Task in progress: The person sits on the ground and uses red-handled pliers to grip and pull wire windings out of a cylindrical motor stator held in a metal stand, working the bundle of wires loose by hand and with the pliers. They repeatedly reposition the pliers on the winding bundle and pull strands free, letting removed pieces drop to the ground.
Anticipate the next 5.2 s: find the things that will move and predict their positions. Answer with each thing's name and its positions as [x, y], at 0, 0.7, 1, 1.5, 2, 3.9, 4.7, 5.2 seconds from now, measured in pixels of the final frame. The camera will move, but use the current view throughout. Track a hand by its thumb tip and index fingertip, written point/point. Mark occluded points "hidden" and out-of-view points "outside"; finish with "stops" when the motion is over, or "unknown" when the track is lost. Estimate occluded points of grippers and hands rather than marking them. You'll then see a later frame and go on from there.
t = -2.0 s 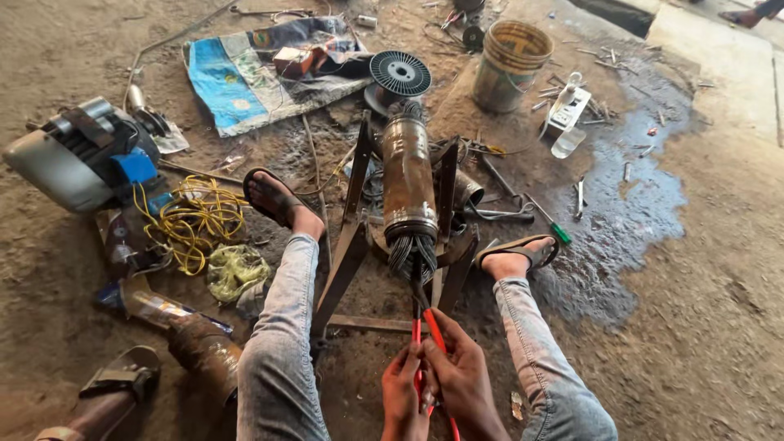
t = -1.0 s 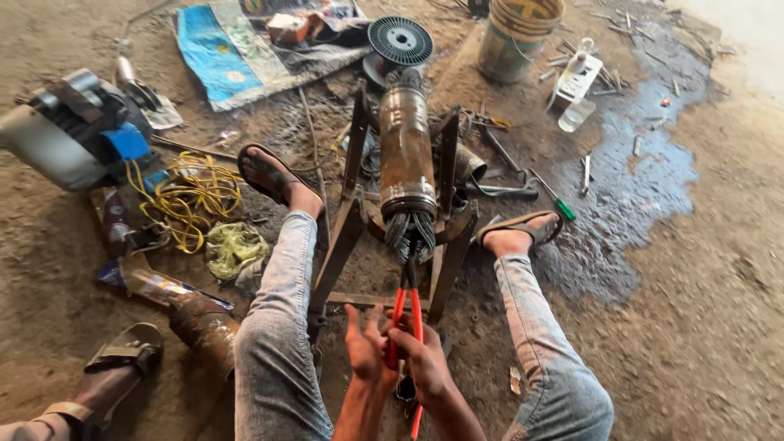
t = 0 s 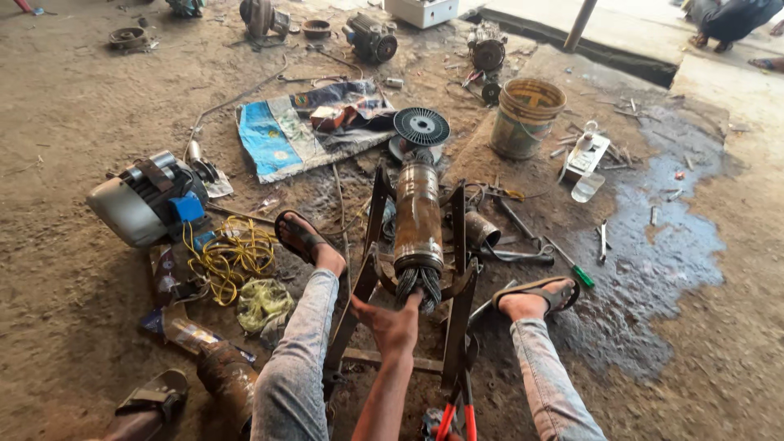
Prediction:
red-handled cutting pliers: [462, 407] [446, 374] [442, 372] [443, 358] [439, 343] hidden [440, 316] [441, 307]
left hand: [420, 289]/[344, 294] [398, 284]/[334, 273] [398, 280]/[328, 274] [397, 274]/[331, 264] [407, 265]/[345, 239] [408, 266]/[358, 233] [435, 303]/[440, 317] [429, 294]/[447, 323]
right hand: [451, 419]/[436, 390] [434, 429]/[419, 398] [430, 428]/[414, 396] [428, 406]/[412, 381] [422, 396]/[419, 368] unknown

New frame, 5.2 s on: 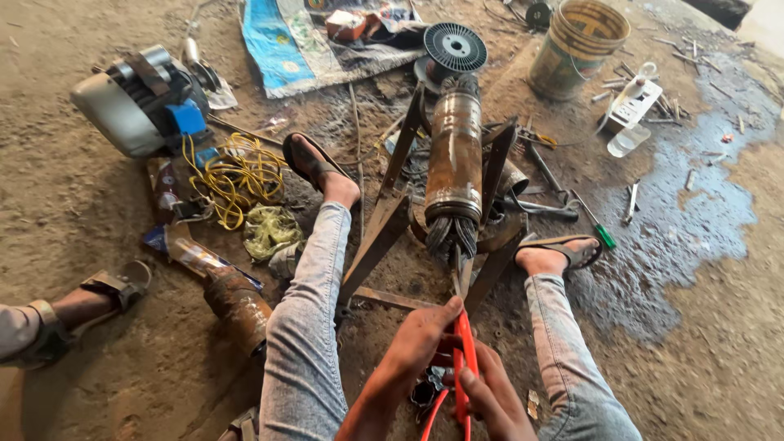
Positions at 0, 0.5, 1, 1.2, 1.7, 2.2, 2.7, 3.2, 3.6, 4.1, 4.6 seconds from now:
red-handled cutting pliers: [462, 314] [463, 309] [459, 289] [456, 292] [451, 285] [452, 298] [455, 338] [487, 307] [471, 288] [480, 277] [498, 276]
left hand: [452, 298]/[466, 332] [465, 300]/[437, 254] unknown
right hand: [469, 371]/[462, 333] [461, 345]/[458, 320] [456, 329]/[454, 311] [454, 330]/[452, 312] [450, 327]/[444, 311] [459, 345]/[444, 324] [445, 403]/[439, 384] [496, 380]/[485, 383] [502, 349]/[484, 356] [512, 327]/[483, 331] [561, 307]/[512, 306]

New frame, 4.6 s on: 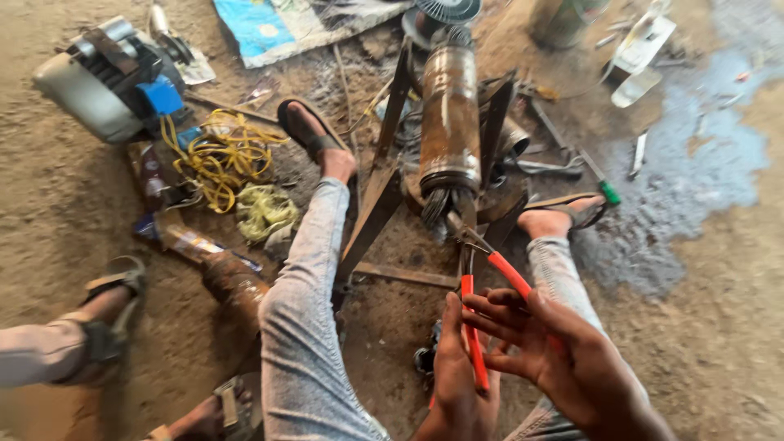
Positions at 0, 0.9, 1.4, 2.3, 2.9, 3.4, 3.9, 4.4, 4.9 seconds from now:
red-handled cutting pliers: [480, 267] [485, 267] [459, 260] [449, 269] [449, 271] [438, 266] [441, 262] stops
left hand: [446, 302]/[486, 296] [460, 296]/[504, 291] [395, 286]/[435, 276] [369, 292]/[406, 282] [361, 299]/[401, 285] [338, 298]/[378, 278] [334, 292]/[373, 272] stops
right hand: [538, 297]/[493, 296] [528, 289]/[490, 295] [468, 276]/[444, 274] [424, 302]/[427, 292] [428, 317]/[426, 299] [409, 311]/[413, 293] [417, 304]/[410, 288] [426, 306]/[412, 288] [426, 301]/[414, 285]

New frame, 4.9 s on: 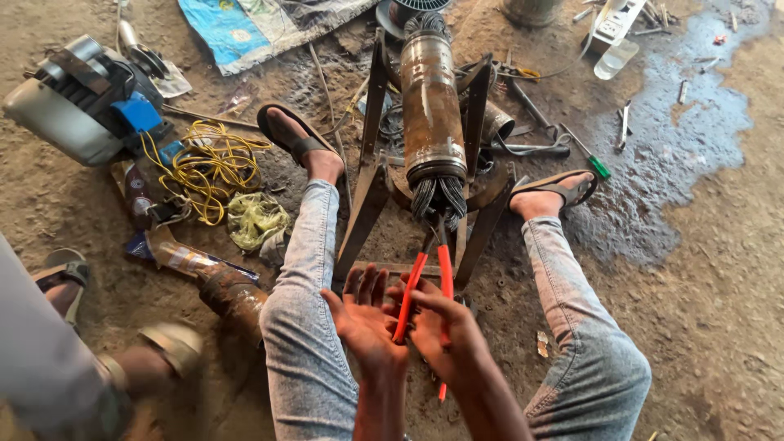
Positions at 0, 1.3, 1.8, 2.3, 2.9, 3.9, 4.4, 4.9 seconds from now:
red-handled cutting pliers: [434, 254] [474, 231] [484, 240] [501, 285] [551, 319] [522, 322] [524, 321] [515, 315]
rusty cylindrical motor stator with windings: [432, 113] [432, 113] [432, 113] [432, 113] [482, 104] [483, 71] [494, 57] [507, 44]
left hand: [322, 294]/[359, 271] [367, 270]/[404, 249] [390, 257]/[400, 247] [410, 230]/[423, 227] [423, 179]/[511, 192] [459, 178]/[475, 208] [433, 167]/[494, 184] [467, 171]/[489, 192]
right hand: [416, 296]/[404, 281] [480, 264]/[455, 252] [495, 283]/[454, 260] [513, 351]/[479, 302] [547, 345]/[516, 328] [508, 356]/[496, 336] [509, 355]/[498, 335] [507, 358]/[491, 335]

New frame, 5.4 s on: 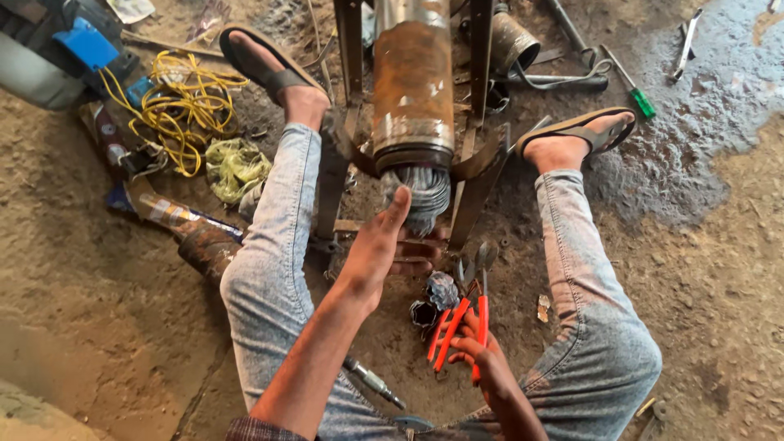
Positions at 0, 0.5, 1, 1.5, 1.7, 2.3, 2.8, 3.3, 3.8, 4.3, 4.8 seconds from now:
red-handled cutting pliers: [474, 303] [483, 309] [484, 305] [476, 297] [477, 303] [493, 303] [489, 343] [461, 318] [459, 316] [456, 290] [450, 284]
rusty cylindrical motor stator with windings: [413, 80] [409, 112] [404, 80] [414, 66] [418, 66] [412, 96] [412, 87] [412, 63] [412, 47] [418, 43] [416, 50]
left hand: [398, 195]/[432, 221] [389, 222]/[407, 210] [395, 183]/[452, 184] [444, 192]/[422, 196] [419, 195]/[421, 205] [426, 210]/[427, 202] [435, 207]/[428, 193] [420, 195]/[430, 193] [421, 194]/[428, 190] stops
right hand: [457, 341]/[450, 313] [465, 343]/[456, 320] [464, 339]/[457, 318] [458, 336]/[452, 310] [461, 339]/[452, 312] [466, 347]/[468, 314] [462, 417]/[485, 343] [440, 398]/[468, 316] [441, 394]/[455, 321] [436, 357]/[454, 294] [427, 313]/[449, 283]

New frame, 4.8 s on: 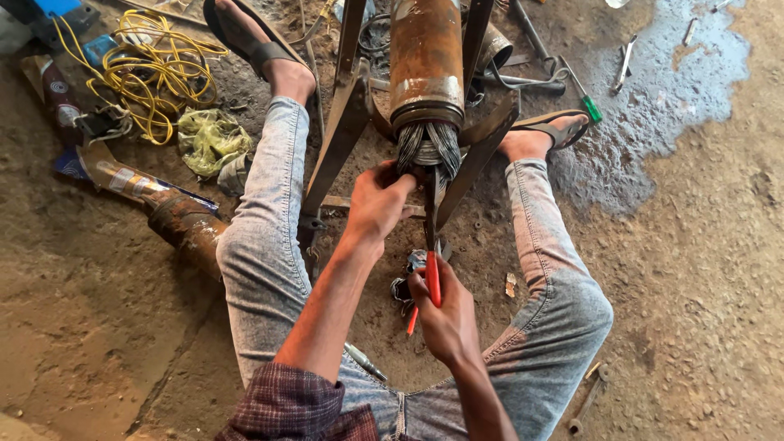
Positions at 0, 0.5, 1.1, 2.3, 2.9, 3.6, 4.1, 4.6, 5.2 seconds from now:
red-handled cutting pliers: [432, 255] [440, 248] [441, 245] [446, 239] [448, 237] [444, 235] [440, 236] [458, 276] [461, 280]
left hand: [412, 175]/[414, 170] [415, 171]/[417, 164] [415, 167]/[416, 162] [417, 165]/[414, 154] [416, 167]/[413, 154] [416, 165]/[416, 158] [415, 164]/[419, 163] [422, 160]/[412, 149] [413, 175]/[405, 146]
right hand: [415, 278]/[430, 256] [423, 280]/[423, 278] [426, 283]/[427, 253] [433, 273]/[438, 239] [433, 271]/[437, 238] [428, 268]/[435, 246] [422, 270]/[429, 241] [445, 319]/[455, 277] [447, 317]/[453, 279]

